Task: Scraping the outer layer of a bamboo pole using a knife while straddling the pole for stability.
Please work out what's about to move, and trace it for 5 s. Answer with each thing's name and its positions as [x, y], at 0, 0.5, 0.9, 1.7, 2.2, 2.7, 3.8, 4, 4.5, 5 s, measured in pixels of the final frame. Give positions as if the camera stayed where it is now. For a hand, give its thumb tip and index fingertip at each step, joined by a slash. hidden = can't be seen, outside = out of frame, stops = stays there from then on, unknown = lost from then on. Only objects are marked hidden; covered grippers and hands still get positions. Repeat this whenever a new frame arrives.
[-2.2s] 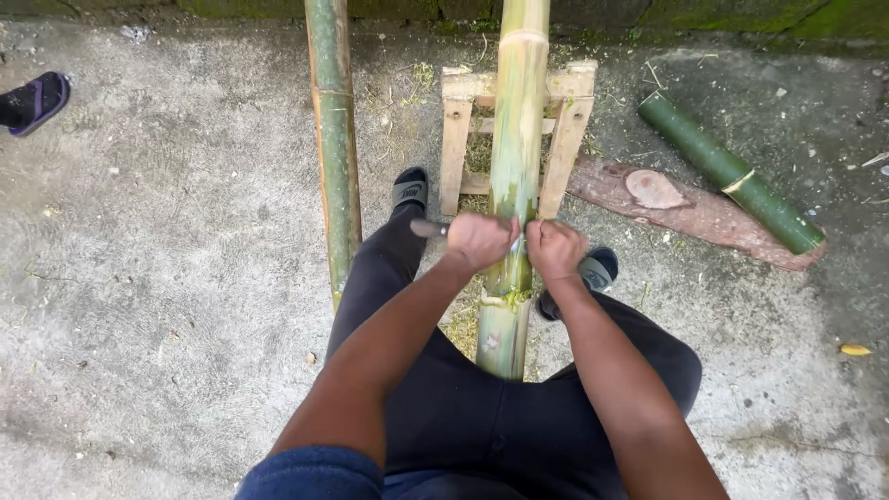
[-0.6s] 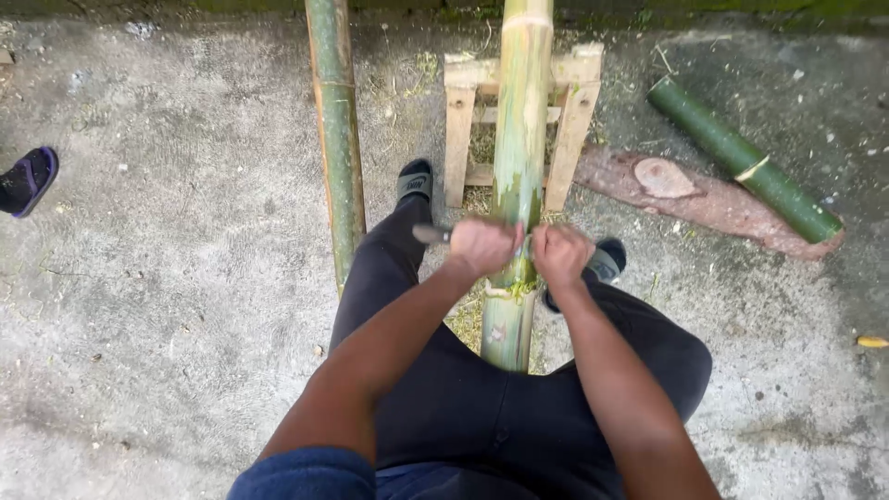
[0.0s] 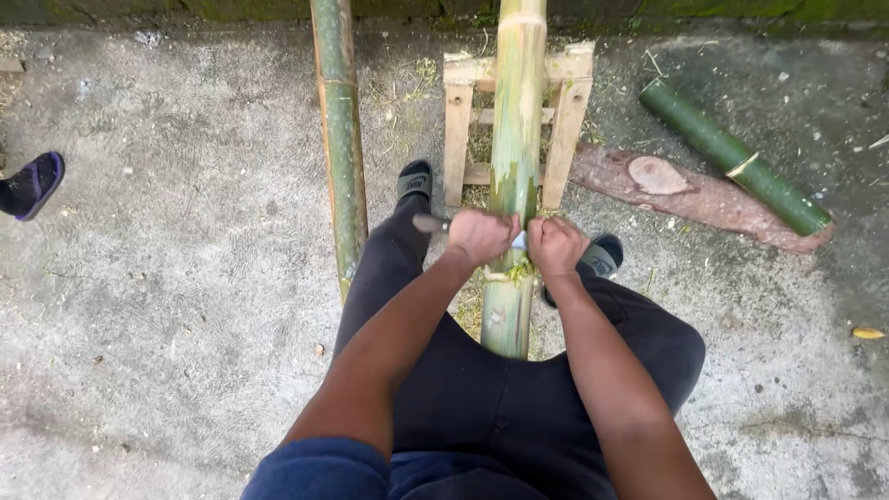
long knife: [513, 237] [513, 252] [511, 253] [557, 182] [556, 175] [563, 165] [513, 162] stops
clump of green bamboo shavings: [518, 272] [518, 272] [518, 272] [528, 270] [482, 242] [444, 219] hidden hidden hidden hidden
left hand: [517, 221]/[494, 240] [515, 239]/[499, 247] [514, 235]/[489, 250] [541, 278]/[525, 238] [509, 266]/[513, 254] [447, 243]/[455, 229] [520, 135]/[493, 169] [513, 136]/[494, 167] stops
right hand: [539, 216]/[542, 232] [533, 233]/[539, 246] [537, 227]/[539, 246] [588, 200]/[581, 219] [585, 191]/[580, 212] [587, 191]/[579, 214] [534, 135]/[540, 151] [532, 133]/[539, 149] [535, 137]/[542, 152] [532, 131]/[541, 156]

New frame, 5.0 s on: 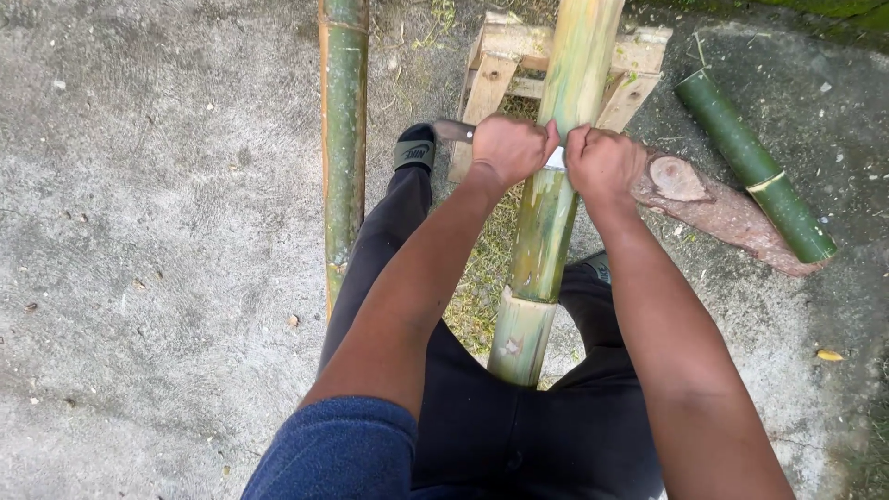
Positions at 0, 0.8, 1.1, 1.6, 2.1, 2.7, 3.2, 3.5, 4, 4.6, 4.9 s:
long knife: [547, 156] [545, 168] [545, 189] [539, 229] [533, 282] [528, 285] [554, 170] [555, 158] [551, 212] [538, 281] [543, 260]
left hand: [555, 126]/[526, 154] [552, 138]/[525, 165] [552, 162]/[525, 187] [546, 205]/[521, 226] [537, 260]/[514, 274] [535, 261]/[511, 280] [556, 144]/[528, 171] [558, 130]/[534, 155] [551, 187]/[528, 209] [539, 258]/[517, 278] [541, 235]/[514, 259]
right hand: [580, 123]/[581, 153] [579, 140]/[580, 165] [579, 163]/[580, 188] [574, 209]/[575, 228] [567, 262]/[568, 279] [563, 260]/[567, 280] [586, 140]/[587, 170] [589, 127]/[592, 153] [584, 186]/[585, 206] [570, 264]/[573, 282] [571, 240]/[574, 258]

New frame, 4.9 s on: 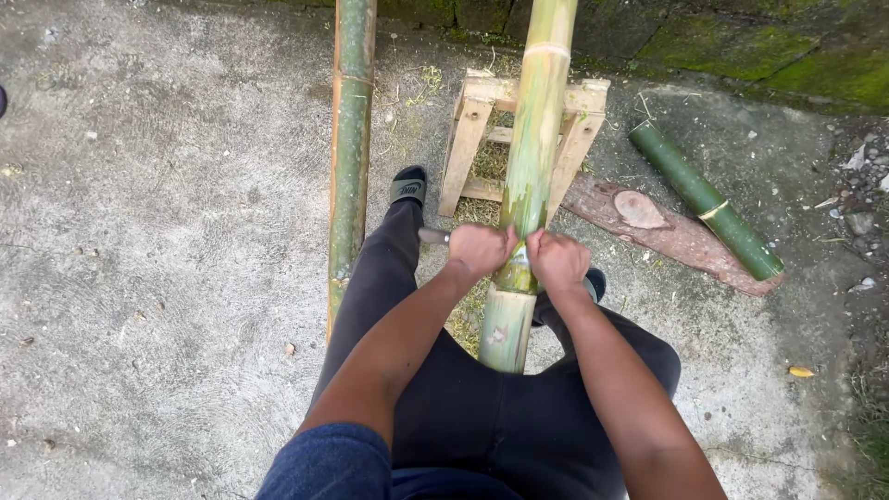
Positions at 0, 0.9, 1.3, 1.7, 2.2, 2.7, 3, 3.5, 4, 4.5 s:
long knife: [515, 251] [527, 209] [516, 276] [536, 200] [526, 225] [517, 276] [523, 233] [522, 234] [513, 280] [518, 196]
left hand: [512, 231]/[491, 254] [526, 188]/[509, 209] [515, 257]/[500, 275] [532, 179]/[512, 201] [526, 202]/[507, 222] [517, 257]/[498, 273] [526, 211]/[505, 230] [523, 208]/[505, 226] [514, 257]/[493, 273] [517, 174]/[497, 198]
right hand: [536, 231]/[541, 248] [552, 187]/[556, 206] [540, 254]/[546, 271] [558, 178]/[559, 200] [552, 202]/[553, 219] [542, 258]/[545, 275] [550, 212]/[551, 232] [549, 209]/[550, 229] [538, 258]/[540, 274] [541, 171]/[546, 194]

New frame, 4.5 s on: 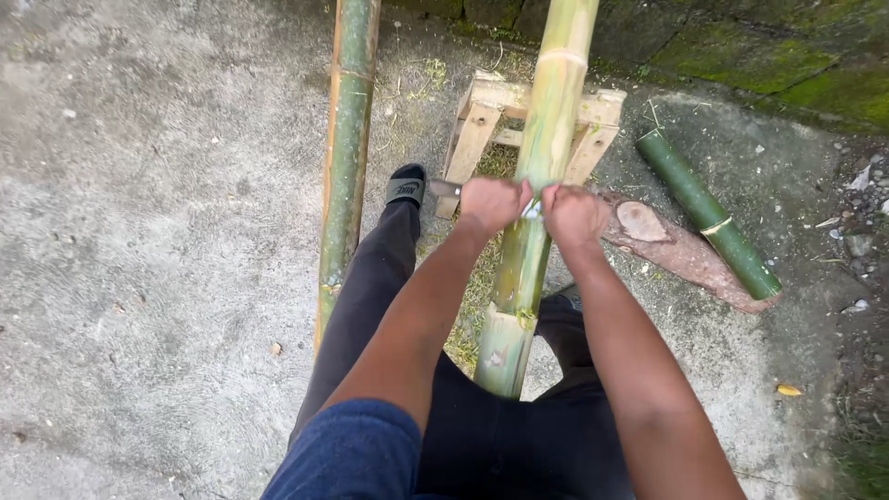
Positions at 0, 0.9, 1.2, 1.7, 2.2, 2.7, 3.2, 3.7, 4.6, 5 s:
long knife: [528, 206] [514, 252] [504, 297] [537, 202] [531, 208] [528, 263] [518, 291] [534, 203] [526, 288] [524, 303]
left hand: [528, 183]/[505, 206] [512, 231]/[496, 252] [500, 274]/[483, 292] [534, 179]/[516, 204] [529, 183]/[513, 206] [526, 238]/[510, 260] [518, 270]/[499, 289] [532, 180]/[515, 203] [520, 264]/[507, 283] [519, 281]/[505, 301]
right hand: [554, 182]/[557, 206] [542, 229]/[545, 248] [527, 273]/[532, 291] [561, 168]/[568, 194] [558, 175]/[562, 195] [557, 233]/[560, 250] [549, 263]/[551, 282] [561, 169]/[565, 191] [553, 260]/[556, 277] [552, 275]/[556, 295]

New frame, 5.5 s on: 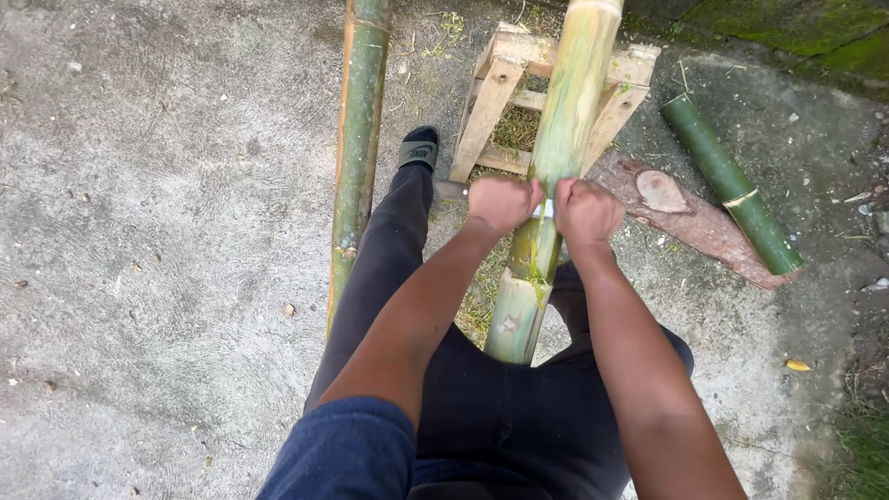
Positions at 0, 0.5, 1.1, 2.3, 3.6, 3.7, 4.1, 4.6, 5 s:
long knife: [538, 206] [539, 205] [537, 213] [537, 200] [531, 248] [531, 250] [530, 248] [533, 248] [541, 158]
left hand: [540, 183]/[517, 205] [536, 183]/[517, 204] [534, 188]/[516, 207] [537, 175]/[518, 197] [531, 216]/[507, 236] [530, 228]/[510, 244] [530, 228]/[507, 247] [534, 225]/[512, 243] [537, 133]/[518, 158]
right hand: [571, 177]/[572, 199] [568, 176]/[570, 198] [568, 183]/[570, 205] [572, 171]/[571, 192] [564, 211]/[566, 231] [564, 224]/[563, 246] [562, 224]/[562, 242] [564, 223]/[562, 243] [573, 121]/[572, 146]

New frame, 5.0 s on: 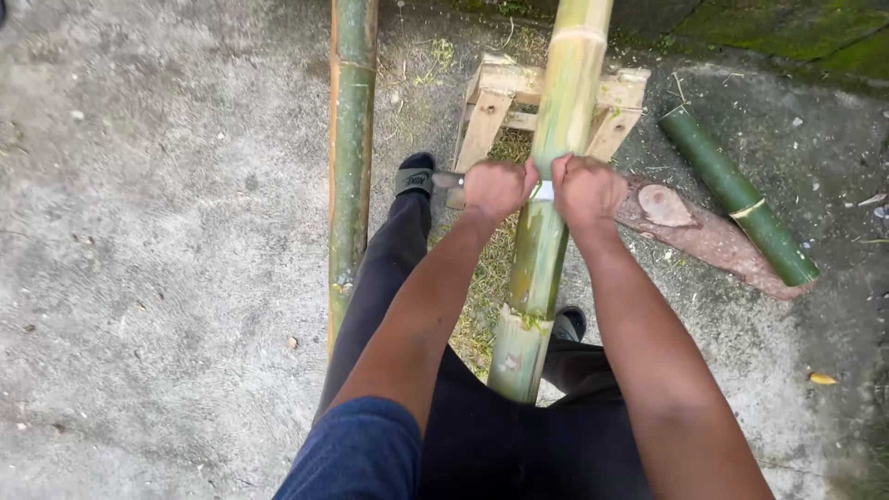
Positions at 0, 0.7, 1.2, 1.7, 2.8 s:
long knife: [538, 189] [537, 181] [540, 184] [542, 226] [548, 227]
left hand: [532, 165]/[514, 189] [532, 153]/[517, 179] [538, 163]/[519, 191] [534, 200]/[521, 224] [544, 199]/[531, 222]
right hand: [567, 152]/[568, 176] [564, 143]/[568, 166] [567, 146]/[572, 168] [564, 191]/[574, 212] [573, 191]/[581, 211]

